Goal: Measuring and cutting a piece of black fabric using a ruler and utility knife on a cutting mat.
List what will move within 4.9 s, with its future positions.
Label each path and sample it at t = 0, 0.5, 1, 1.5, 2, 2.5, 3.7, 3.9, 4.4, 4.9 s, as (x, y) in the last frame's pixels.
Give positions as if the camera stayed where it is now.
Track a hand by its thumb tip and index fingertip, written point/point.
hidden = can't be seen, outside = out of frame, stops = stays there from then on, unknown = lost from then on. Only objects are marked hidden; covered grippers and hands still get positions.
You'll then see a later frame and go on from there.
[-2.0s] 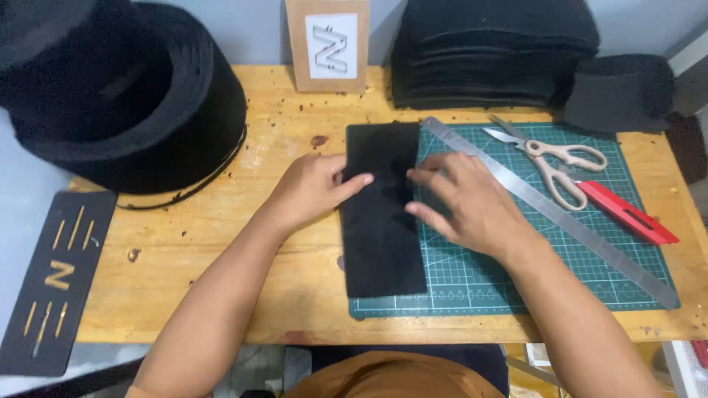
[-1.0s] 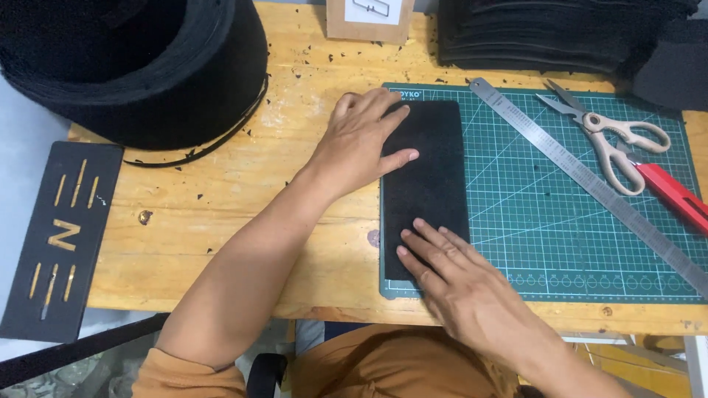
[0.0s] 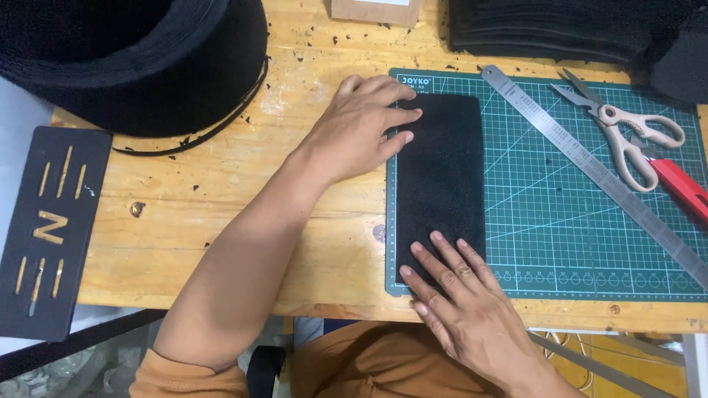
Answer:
left hand: (411, 137)/(421, 116) (407, 138)/(415, 116) (405, 140)/(411, 110) stops

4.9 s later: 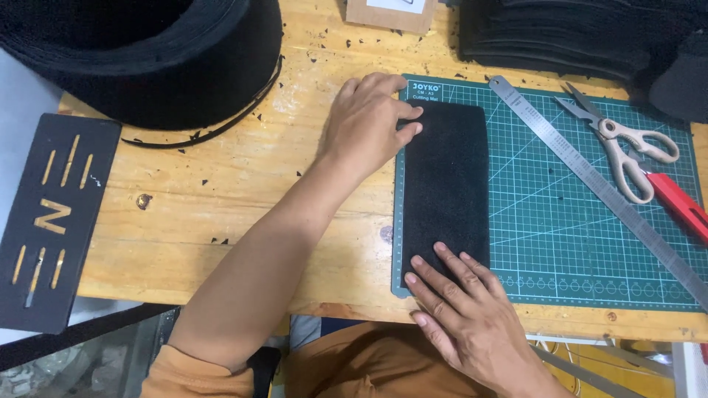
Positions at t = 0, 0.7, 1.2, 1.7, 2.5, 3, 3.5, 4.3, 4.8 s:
left hand: (417, 133)/(417, 114) (418, 133)/(419, 114) (417, 131)/(418, 113) (418, 132)/(419, 115) (418, 132)/(417, 113) (423, 144)/(416, 116) (406, 144)/(424, 115) (419, 175)/(428, 127) (424, 167)/(431, 130)
right hand: (416, 315)/(405, 277) (412, 287)/(412, 272) (412, 262)/(421, 217) (409, 266)/(414, 196) (406, 265)/(416, 205) (409, 264)/(414, 202) (408, 263)/(415, 201) stops

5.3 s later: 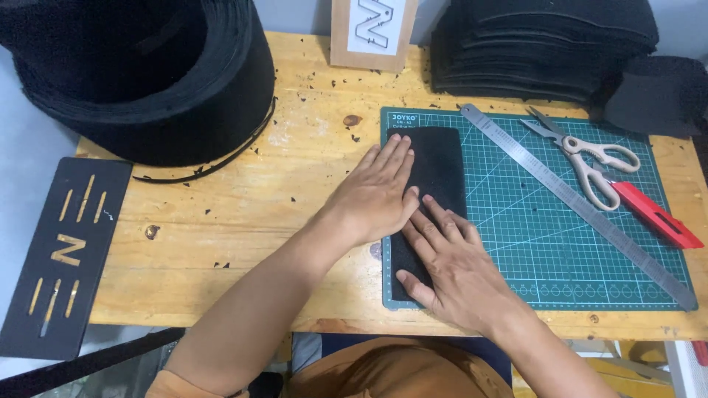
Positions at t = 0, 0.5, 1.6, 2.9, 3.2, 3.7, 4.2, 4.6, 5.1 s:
left hand: (420, 186)/(413, 149) (418, 185)/(413, 149) (442, 224)/(412, 150) (442, 225)/(414, 150) (443, 225)/(428, 155) (447, 205)/(430, 155) (447, 200)/(442, 149) (444, 200)/(444, 151) (446, 199)/(453, 154)
right hand: (398, 274)/(399, 214) (401, 277)/(399, 217) (392, 348)/(408, 286) (422, 339)/(417, 297) (422, 338)/(416, 298) (424, 337)/(416, 294) stops

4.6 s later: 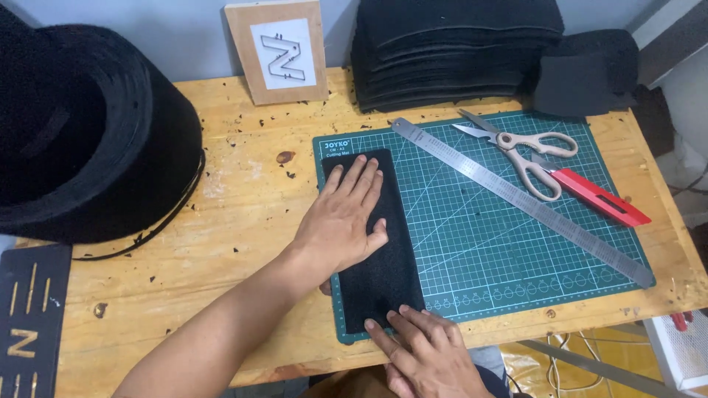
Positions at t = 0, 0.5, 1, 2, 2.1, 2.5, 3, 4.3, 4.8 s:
steel ruler: (517, 199) (517, 199) (517, 199) (517, 199) (517, 199) (517, 199) (520, 203) (462, 232) (416, 238)
left hand: (387, 222)/(380, 172) (387, 222)/(388, 175) (384, 221)/(387, 175) (394, 229)/(389, 174) stops
right hand: (384, 368)/(371, 325) (383, 372)/(370, 325) (375, 367)/(363, 323) (356, 359)/(359, 308) (361, 353)/(361, 304) (512, 243)/(525, 217) (546, 237)/(557, 222) (496, 301)/(495, 256) (431, 303)/(434, 258)

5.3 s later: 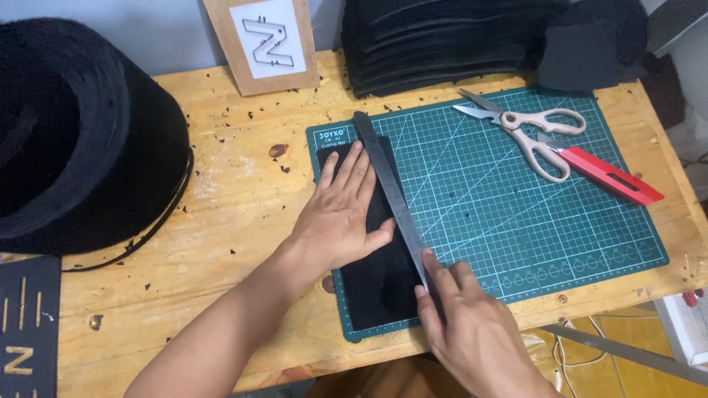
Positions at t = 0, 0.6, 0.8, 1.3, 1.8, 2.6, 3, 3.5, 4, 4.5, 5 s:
steel ruler: (410, 237) (406, 237) (405, 238) (403, 237) (405, 240) (402, 258) stops
left hand: (396, 220)/(373, 166) (385, 217)/(371, 165) (384, 216)/(371, 163) (381, 215)/(376, 154) (382, 214)/(379, 159) (397, 215)/(379, 157) stops
right hand: (420, 295)/(427, 249) (410, 294)/(419, 252) (407, 294)/(418, 251) (403, 294)/(417, 250) (408, 319)/(433, 273) (422, 357)/(431, 311) (433, 367)/(434, 326) (434, 369)/(434, 330) (430, 368)/(434, 330) (431, 358)/(436, 327) (423, 328)/(415, 295)

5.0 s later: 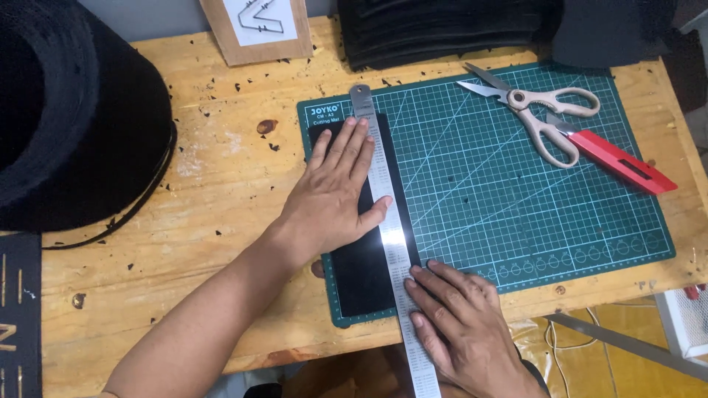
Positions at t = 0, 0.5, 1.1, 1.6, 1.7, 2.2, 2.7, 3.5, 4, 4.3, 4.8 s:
left hand: (391, 197)/(372, 134) (390, 197)/(373, 133) (391, 197)/(374, 134) (392, 195)/(374, 134) (392, 196)/(375, 134) (385, 188)/(375, 130) (374, 191)/(369, 128) (369, 192)/(373, 135) (389, 193)/(373, 134) stops
right hand: (413, 316)/(406, 283) (413, 314)/(405, 280) (401, 370)/(422, 310) (417, 365)/(433, 317) (413, 360)/(428, 321) (425, 351)/(428, 292) (431, 351)/(432, 296) (401, 350)/(406, 295) (411, 340)/(423, 303) (435, 332)/(436, 309) (428, 351)/(427, 326)

